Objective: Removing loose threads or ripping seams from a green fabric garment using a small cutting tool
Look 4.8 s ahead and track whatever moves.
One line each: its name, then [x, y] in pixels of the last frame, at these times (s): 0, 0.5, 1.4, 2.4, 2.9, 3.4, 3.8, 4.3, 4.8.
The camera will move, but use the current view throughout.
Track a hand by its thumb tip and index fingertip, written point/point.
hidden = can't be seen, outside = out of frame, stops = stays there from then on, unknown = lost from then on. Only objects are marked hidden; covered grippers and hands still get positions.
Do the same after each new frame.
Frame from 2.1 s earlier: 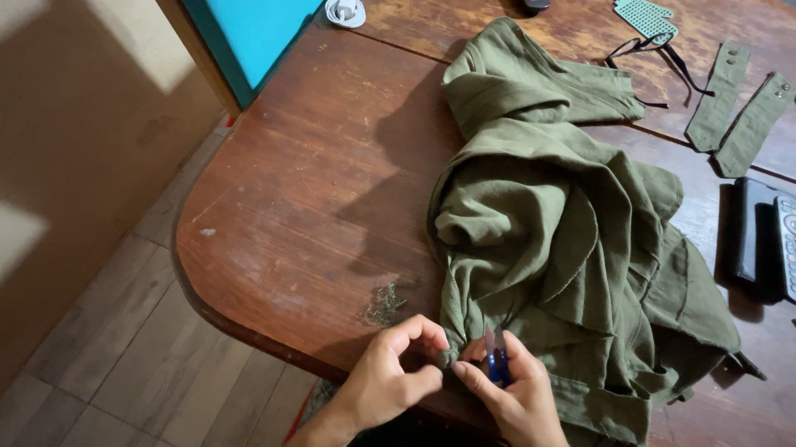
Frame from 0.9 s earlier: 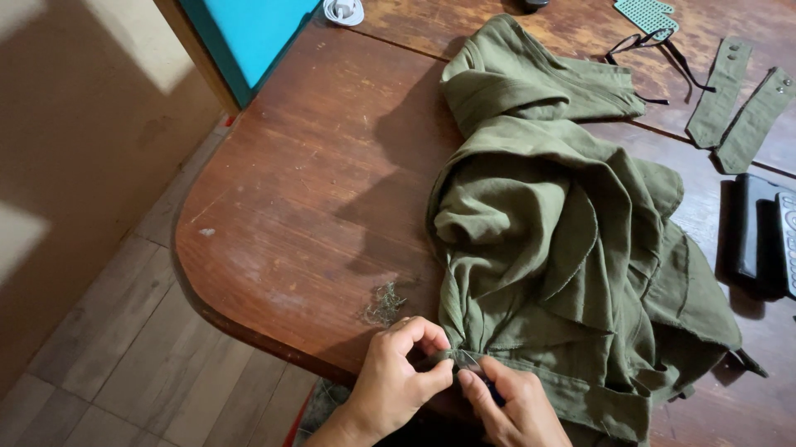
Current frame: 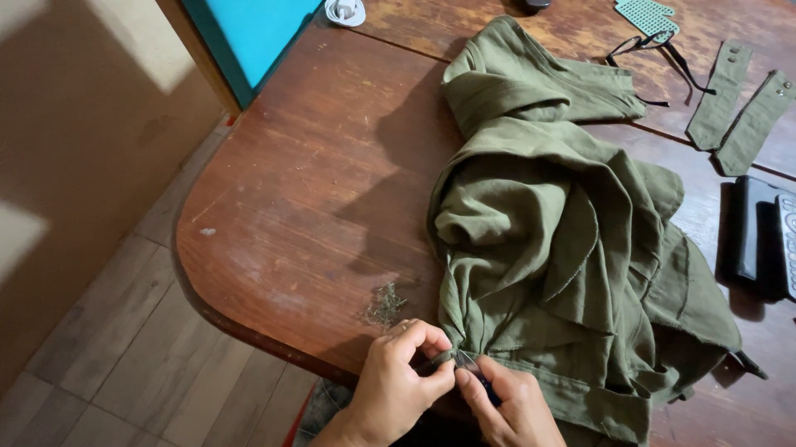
blue thread snips: [479, 371] [479, 370] [474, 370] [471, 369] [469, 369] [468, 368] [467, 366] [467, 337] [465, 339]
left hand: [448, 361]/[444, 351] [453, 363]/[444, 352] [447, 361]/[440, 350] [443, 356]/[436, 351] [441, 356]/[434, 351] [438, 353]/[433, 351] [436, 349]/[432, 345] [407, 345]/[407, 342] [394, 332]/[392, 360]
right hand: [460, 375]/[471, 396] [463, 374]/[474, 391] [457, 374]/[464, 391] [453, 373]/[469, 393] [452, 373]/[470, 391] [451, 372]/[473, 392] [455, 371]/[467, 386] [433, 342]/[457, 347] [430, 354]/[455, 351]

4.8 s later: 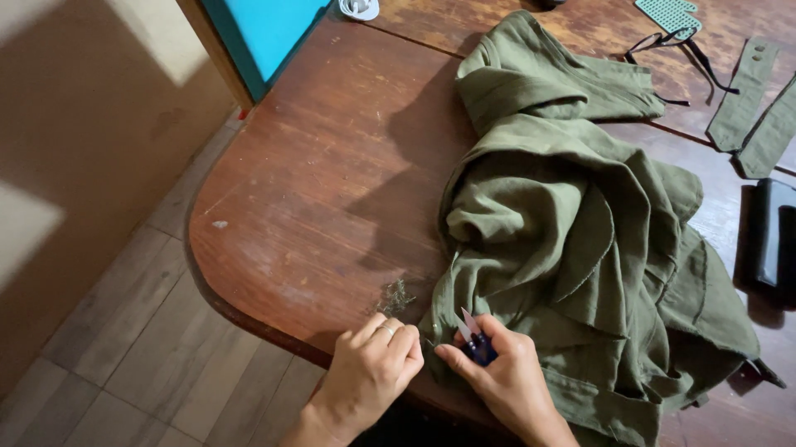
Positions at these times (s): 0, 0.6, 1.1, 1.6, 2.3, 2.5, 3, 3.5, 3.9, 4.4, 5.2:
blue thread snips: [475, 338] [475, 338] [473, 340] [470, 340] [472, 344] [479, 348] [491, 347] [490, 346] [489, 346] [487, 345] [459, 363]
left hand: [404, 329]/[402, 356] [413, 336]/[414, 337] [398, 340]/[396, 358] [368, 367]/[363, 368] [423, 357]/[412, 351] [430, 350]/[430, 345] [437, 360]/[440, 360] [431, 352]/[439, 356] [434, 364]/[424, 367] [433, 369]/[408, 381] [431, 366]/[440, 353]
right hand: [439, 351]/[465, 350] [442, 349]/[463, 352] [436, 354]/[467, 355] [438, 352]/[467, 356] [435, 360]/[463, 359] [441, 355]/[465, 355] [455, 350]/[476, 354] [453, 350]/[472, 354] [452, 351]/[472, 356] [451, 350]/[471, 356] [452, 372]/[468, 377]

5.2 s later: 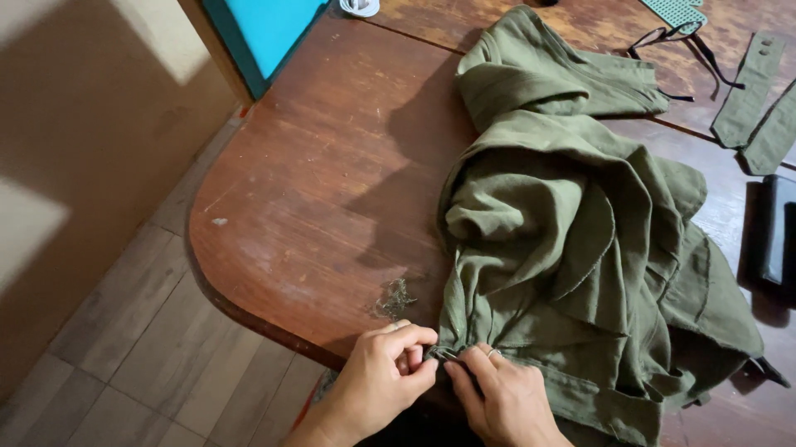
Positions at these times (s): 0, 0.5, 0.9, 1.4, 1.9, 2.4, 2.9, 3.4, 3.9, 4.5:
blue thread snips: [459, 359] [458, 359] [470, 357] [461, 341] [461, 341] [462, 341] [471, 341] [484, 340] [486, 361] [481, 357]
left hand: [430, 362]/[439, 349] [432, 364]/[438, 351] [434, 369]/[439, 348] [424, 360]/[397, 368] [417, 349]/[390, 372] [422, 344]/[396, 362] [428, 343]/[430, 347] [442, 359]/[441, 356] stops
right hand: [452, 368]/[468, 373] [452, 366]/[465, 370] [453, 363]/[475, 367] [436, 342]/[467, 352] [438, 341]/[468, 352] [442, 342]/[467, 352] [447, 338]/[481, 361] [454, 344]/[479, 354] [459, 363]/[458, 357] [463, 358]/[467, 364]

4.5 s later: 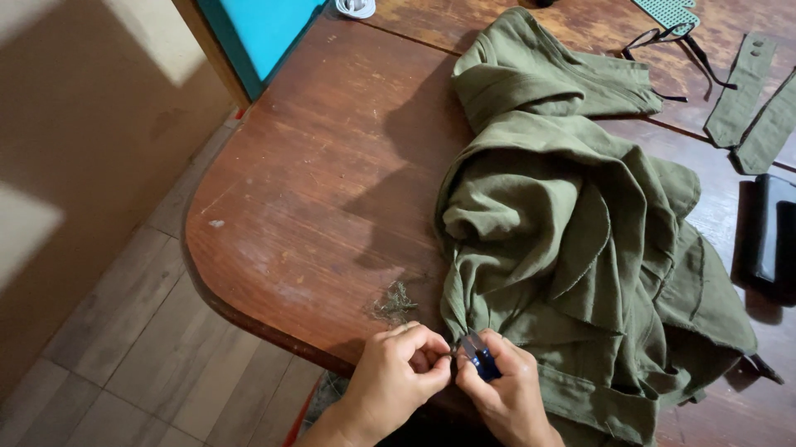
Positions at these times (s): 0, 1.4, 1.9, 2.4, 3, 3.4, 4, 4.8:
right hand: [461, 358]/[465, 363] [459, 357]/[477, 377] [460, 363]/[479, 382] [460, 359]/[484, 383] [458, 358]/[472, 379] [457, 360]/[476, 368] [460, 355]/[476, 361] [465, 352]/[481, 367]

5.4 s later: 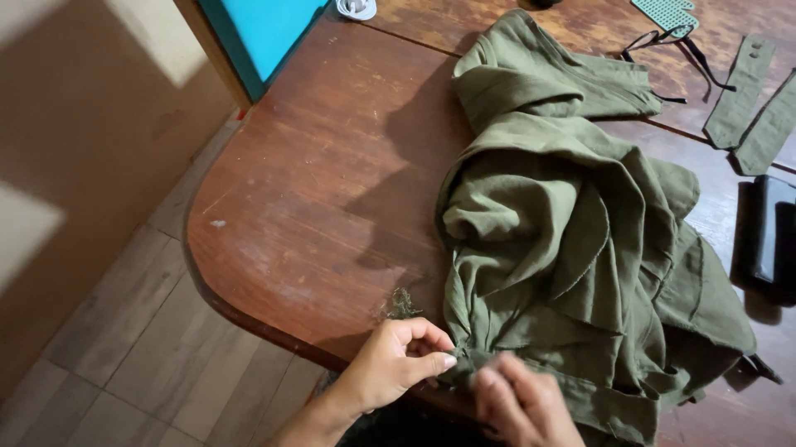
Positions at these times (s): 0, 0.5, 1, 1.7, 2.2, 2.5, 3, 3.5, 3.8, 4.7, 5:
blue thread snips: [491, 369] [480, 366] [482, 362] [480, 361] [481, 355] [478, 354] [475, 355] [475, 354] [478, 352] [483, 352] [485, 352]
left hand: [455, 360]/[451, 353] [453, 359]/[451, 351] [453, 359]/[450, 351] [453, 360]/[450, 351] [434, 348]/[438, 348] [424, 341]/[427, 350] [429, 344]/[432, 351] [423, 335]/[430, 343] [408, 322]/[416, 330] [344, 288]/[340, 300] [343, 285]/[340, 298]
right hand: [479, 370]/[482, 403] [466, 372]/[478, 405] [469, 368]/[480, 408] [468, 366]/[482, 400] [457, 360]/[478, 381] [454, 357]/[481, 377] [448, 358]/[470, 373] [450, 356]/[477, 375] [452, 354]/[474, 375] [459, 351]/[479, 373] [462, 350]/[483, 374]

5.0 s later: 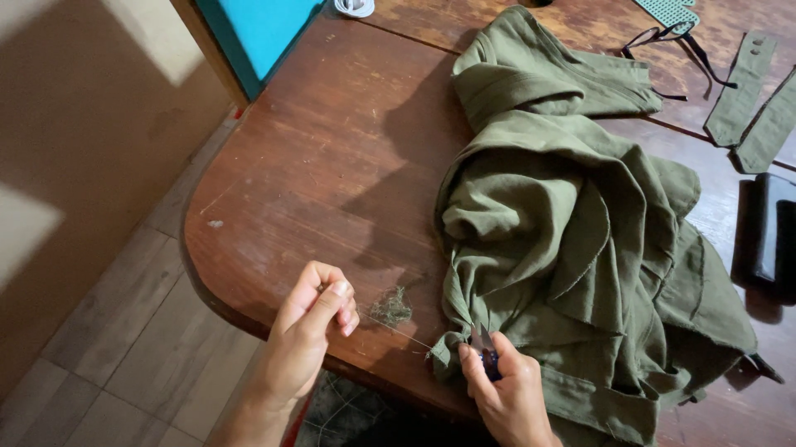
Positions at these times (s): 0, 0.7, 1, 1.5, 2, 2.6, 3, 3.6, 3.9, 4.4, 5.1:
blue thread snips: [486, 351] [496, 350] [499, 351] [500, 353] [511, 350] [498, 374] [478, 366] [476, 378] [483, 370] [485, 341] [441, 291]
clump of green thread scraps: [392, 307] [392, 307] [392, 307] [383, 295] [324, 254] stops
left hand: [343, 284]/[341, 298] [331, 272]/[332, 282] [333, 269]/[347, 245] [381, 290]/[379, 283] [301, 246]/[299, 213] [426, 350]/[431, 343] [425, 353]/[430, 349] [404, 355]/[417, 335] [432, 371]/[435, 354] [418, 369]/[395, 374] [419, 368]/[392, 382]
right hand: [463, 349]/[484, 373] [474, 346]/[492, 370] [473, 346]/[489, 371] [470, 351]/[482, 362] [500, 345]/[494, 379] [456, 378]/[467, 367] [441, 370]/[452, 359] [438, 377]/[449, 372] [453, 368]/[454, 360] [456, 342]/[455, 334] [439, 307]/[413, 290]

